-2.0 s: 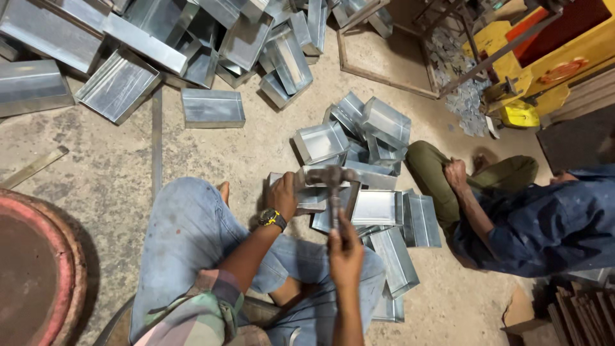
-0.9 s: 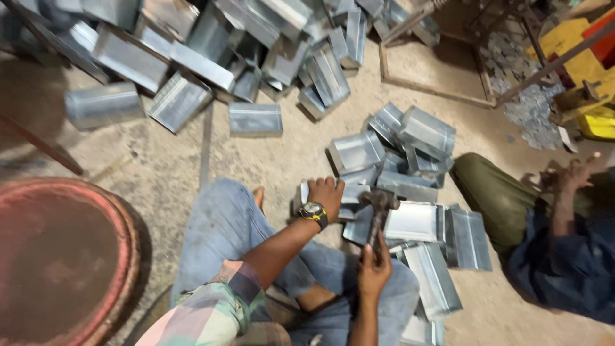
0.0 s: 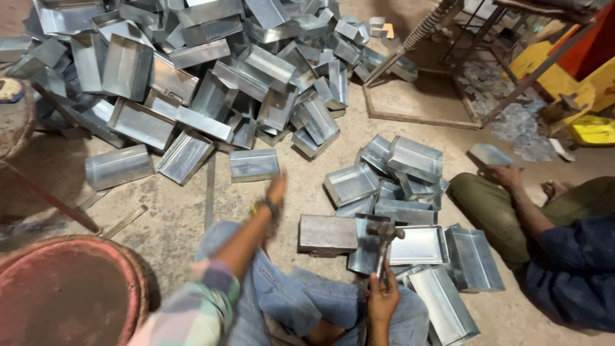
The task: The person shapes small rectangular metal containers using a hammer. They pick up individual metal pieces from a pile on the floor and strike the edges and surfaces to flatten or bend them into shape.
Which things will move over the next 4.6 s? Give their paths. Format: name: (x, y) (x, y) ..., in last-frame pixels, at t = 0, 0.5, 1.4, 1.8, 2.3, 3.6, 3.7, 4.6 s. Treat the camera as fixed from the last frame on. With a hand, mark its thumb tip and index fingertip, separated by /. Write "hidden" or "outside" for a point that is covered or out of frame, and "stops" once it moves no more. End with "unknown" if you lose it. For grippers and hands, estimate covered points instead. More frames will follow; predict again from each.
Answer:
ball-peen hammer: (383, 252) (393, 263) (386, 258) (386, 258) (376, 250) (377, 238) (382, 230) (362, 239)
rectangular sheet-metal tray: (352, 184) (352, 184) (335, 190) (322, 227) (325, 229) (320, 235) stops
left hand: (291, 169)/(283, 175) (310, 216)/(306, 218) (330, 204)/(330, 204) (302, 246)/(304, 245) (332, 224)/(317, 200) (318, 242)/(315, 210) stops
right hand: (372, 275)/(384, 262) (380, 285)/(395, 272) (372, 276)/(386, 265) (372, 277)/(385, 264) (367, 275)/(380, 260) (366, 269)/(381, 252) (367, 259)/(382, 242) (358, 260)/(368, 244)

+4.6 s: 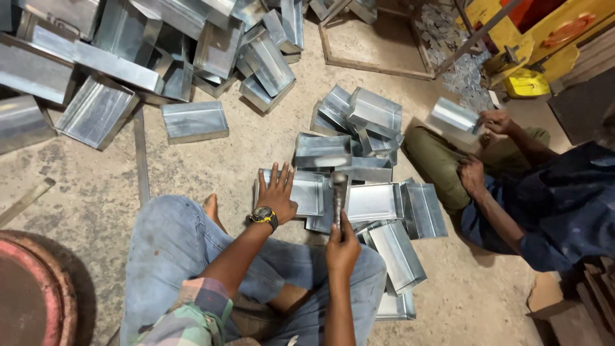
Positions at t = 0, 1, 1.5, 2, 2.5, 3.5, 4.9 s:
ball-peen hammer: (338, 200) (349, 213) (345, 209) (378, 223) (338, 206) (367, 221) (356, 210)
rectangular sheet-metal tray: (291, 193) (295, 189) (293, 177) (291, 186) (289, 184) (297, 192) (296, 186)
left hand: (290, 203)/(289, 169) (298, 200)/(299, 166) (299, 184)/(286, 154) (298, 192)/(283, 161) (299, 191)/(284, 160) (292, 172)/(292, 169) (298, 189)/(298, 175)
right hand: (333, 221)/(344, 205) (342, 235)/(353, 221) (337, 231)/(351, 214) (355, 241)/(376, 223) (335, 231)/(345, 215) (356, 246)/(367, 235) (347, 235)/(357, 218)

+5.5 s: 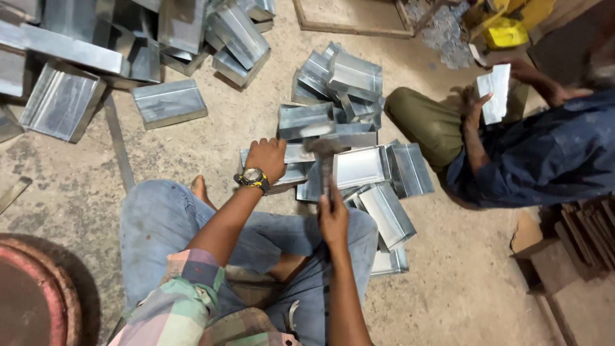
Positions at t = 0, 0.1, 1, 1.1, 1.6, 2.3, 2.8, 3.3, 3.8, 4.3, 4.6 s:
ball-peen hammer: (327, 171) (336, 172) (336, 172) (306, 173) (338, 178) (334, 184) (367, 189) (307, 186) (307, 179) (345, 177) (326, 184)
rectangular sheet-metal tray: (280, 161) (281, 162) (302, 165) (301, 164) (290, 161) (279, 170) (289, 174) (279, 172) (278, 167) (275, 160) (272, 165)
left hand: (278, 155)/(278, 146) (279, 152)/(279, 144) (280, 176)/(274, 162) (280, 174)/(274, 159) (276, 168)/(278, 155) (282, 166)/(284, 158) (254, 179)/(249, 165) (263, 180)/(258, 167) (262, 179)/(257, 167) (265, 157)/(266, 146) (270, 156)/(270, 151)
right hand: (322, 195)/(332, 175) (332, 197)/(343, 177) (333, 205)/(341, 182) (315, 207)/(317, 184) (338, 213)/(345, 192) (330, 214)/(340, 197) (345, 217)/(371, 196) (300, 211)/(314, 188) (296, 212)/(310, 190) (333, 214)/(353, 190) (323, 217)/(336, 196)

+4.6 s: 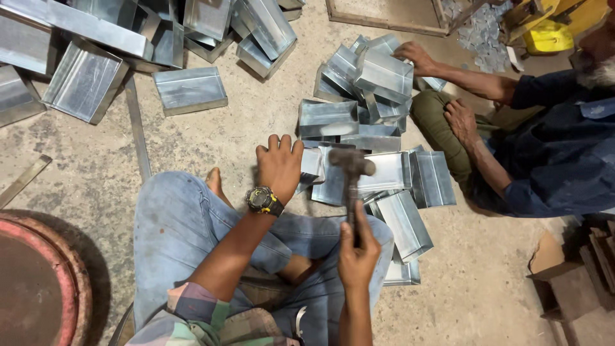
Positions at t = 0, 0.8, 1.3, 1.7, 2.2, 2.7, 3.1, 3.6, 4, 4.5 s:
ball-peen hammer: (351, 188) (381, 204) (402, 206) (363, 197) (351, 190) (338, 192) (375, 189) (370, 166) (365, 172) (329, 190)
rectangular sheet-metal tray: (296, 163) (304, 160) (284, 167) (284, 163) (284, 165) (285, 165) (297, 164) (305, 159) (300, 157) (301, 167)
left hand: (294, 154)/(295, 149) (276, 160)/(278, 146) (286, 164)/(289, 158) (287, 161)/(288, 156) (288, 157)/(288, 151) (259, 164)/(256, 141) (294, 152)/(298, 144) (307, 144)/(309, 139) (295, 154)/(300, 134) (283, 174)/(282, 161)
right hand: (345, 223)/(361, 202) (370, 236)/(387, 217) (372, 215)/(388, 206) (346, 229)/(362, 211) (341, 221)/(356, 202) (331, 219)/(343, 201) (364, 232)/(380, 211) (371, 203)/(379, 177) (365, 209)/(376, 185) (321, 220)/(330, 201)

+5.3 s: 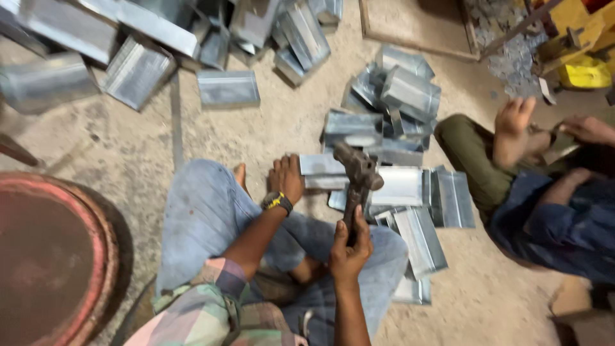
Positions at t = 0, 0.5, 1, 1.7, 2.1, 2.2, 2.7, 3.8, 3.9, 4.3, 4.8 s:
ball-peen hammer: (357, 192) (420, 212) (350, 184) (389, 193) (391, 202) (389, 201) (388, 207) (396, 210) (402, 214) (403, 213) (397, 204)
rectangular sheet-metal tray: (329, 171) (329, 174) (324, 170) (314, 163) outside hidden hidden hidden hidden hidden hidden
rectangular sheet-metal tray: (339, 195) (339, 195) (339, 195) (339, 195) (339, 195) (339, 195) (339, 195) (339, 195) (356, 178) (364, 160) (322, 162)
left hand: (299, 175)/(295, 160) (295, 178)/(291, 158) (292, 172)/(289, 153) (293, 172)/(292, 175) outside outside (297, 145)/(289, 151) (372, 189)/(362, 189) (373, 182)/(366, 180) (347, 172)/(347, 166) (331, 161)/(317, 134)
right hand: (339, 222)/(354, 207) (382, 225)/(391, 223) (343, 216)/(355, 198) (373, 216)/(388, 204) (375, 219)/(391, 210) (373, 218)/(389, 208) (374, 230)/(388, 221) (377, 225)/(392, 219) (381, 228)/(397, 221) (385, 229)/(399, 221) (381, 230)/(404, 216)

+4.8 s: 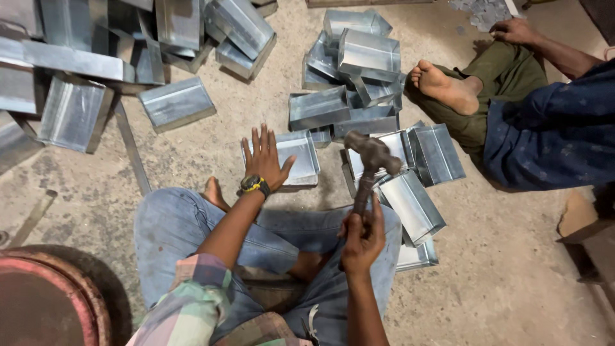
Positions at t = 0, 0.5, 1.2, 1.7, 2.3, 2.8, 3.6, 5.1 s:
ball-peen hammer: (365, 183) (341, 188) (340, 175) (367, 184) (363, 177) (332, 169) (353, 181) (303, 188)
rectangular sheet-metal tray: (283, 157) (281, 155) (278, 173) (286, 152) (281, 145) (277, 171) (274, 164) (289, 167)
left hand: (295, 152)/(272, 127) (293, 153)/(281, 124) (286, 152)/(276, 145) (298, 156)/(281, 122) (295, 161)/(281, 136) (289, 186)/(278, 161) (283, 167)/(278, 149) (266, 177)/(254, 158)
right hand: (355, 214)/(375, 193) (340, 214)/(348, 194) (340, 201)/(346, 189) (353, 214)/(366, 196) (354, 208)/(365, 192) (330, 196)/(337, 181) (346, 211)/(357, 193) (295, 215)/(308, 192)

